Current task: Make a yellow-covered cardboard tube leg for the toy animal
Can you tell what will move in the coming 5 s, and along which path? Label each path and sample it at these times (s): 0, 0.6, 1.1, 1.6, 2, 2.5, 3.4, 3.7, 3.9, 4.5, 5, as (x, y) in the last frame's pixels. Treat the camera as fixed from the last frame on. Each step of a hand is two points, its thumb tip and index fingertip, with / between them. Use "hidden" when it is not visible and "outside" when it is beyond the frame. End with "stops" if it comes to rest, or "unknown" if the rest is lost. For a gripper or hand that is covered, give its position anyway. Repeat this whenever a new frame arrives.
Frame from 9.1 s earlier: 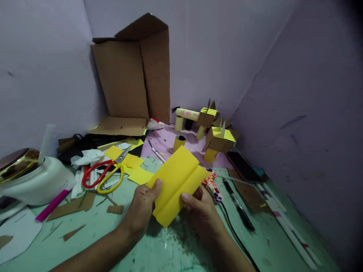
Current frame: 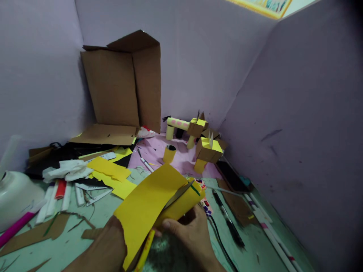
yellow paper-covered tube: (180, 204) (181, 202) (167, 212) (170, 208) (167, 203) (173, 197) (151, 225) (145, 229) (168, 216) (176, 205) (173, 224)
scissors with red and yellow handles: hidden hidden (135, 189) (115, 182) (111, 183) stops
wide yellow paper offcut: (146, 206) (146, 206) (119, 181) (96, 175) stops
right hand: (162, 223)/(170, 203) (161, 223)/(170, 201) (170, 214)/(170, 195) (176, 217)/(175, 193) (175, 217)/(176, 190) (186, 193)/(187, 190) (154, 238)/(144, 226) (155, 234)/(147, 218) (156, 219)/(153, 214) (190, 208)/(181, 180) (162, 223)/(161, 210)

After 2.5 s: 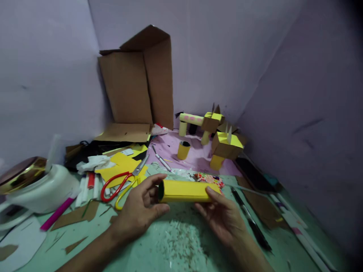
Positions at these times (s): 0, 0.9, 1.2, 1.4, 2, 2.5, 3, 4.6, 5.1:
yellow paper-covered tube: (189, 191) (169, 217) (164, 219) (185, 210) (193, 199) (191, 217) (200, 207) (203, 201) (201, 201)
left hand: (169, 205)/(166, 177) (134, 241)/(149, 169) (157, 238)/(162, 174) (174, 231)/(175, 191) (188, 221)/(188, 210) (205, 255)/(205, 242) (122, 187)/(130, 176) unknown
right hand: (203, 189)/(203, 185) (172, 229)/(162, 217) (173, 225)/(164, 210) (173, 212)/(170, 206) (209, 203)/(197, 175) (180, 215)/(178, 203) (198, 238)/(185, 200) (199, 227)/(193, 204) (198, 228)/(193, 205)

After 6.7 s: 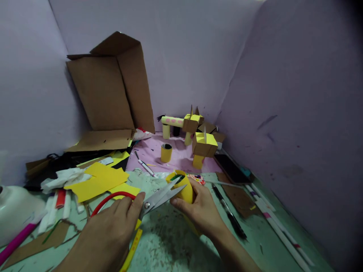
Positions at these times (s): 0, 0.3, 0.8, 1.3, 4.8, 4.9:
yellow paper-covered tube: (184, 193) (182, 192) (181, 192) (181, 190) (176, 212) (176, 212)
scissors with red and yellow handles: (143, 207) (145, 209) (145, 209) (144, 210) hidden (131, 220)
left hand: (118, 220)/(142, 197) (121, 221)/(144, 199) (122, 224)/(145, 203) (123, 224)/(144, 207) unknown
right hand: (172, 200)/(172, 187) (170, 201)/(169, 187) (170, 198)/(170, 180) (169, 199)/(171, 178) (160, 222)/(162, 196) (162, 222)/(162, 202)

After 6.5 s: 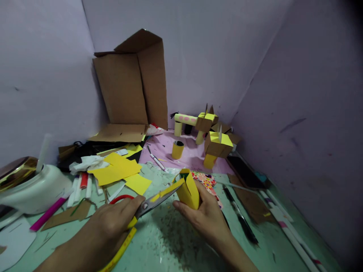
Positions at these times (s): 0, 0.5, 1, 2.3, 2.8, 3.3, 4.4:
yellow paper-covered tube: (188, 193) (196, 205) (190, 209) (184, 197) (183, 199) (182, 199) (180, 201)
scissors with red and yellow handles: (141, 208) (134, 201) (140, 204) (141, 206) (141, 208) (141, 208) (140, 211)
right hand: (176, 201)/(178, 183) (191, 193)/(186, 184) (175, 207)/(174, 191) (172, 207)/(174, 185) (172, 211)/(176, 196) (172, 209)/(176, 195) (174, 214)/(171, 192)

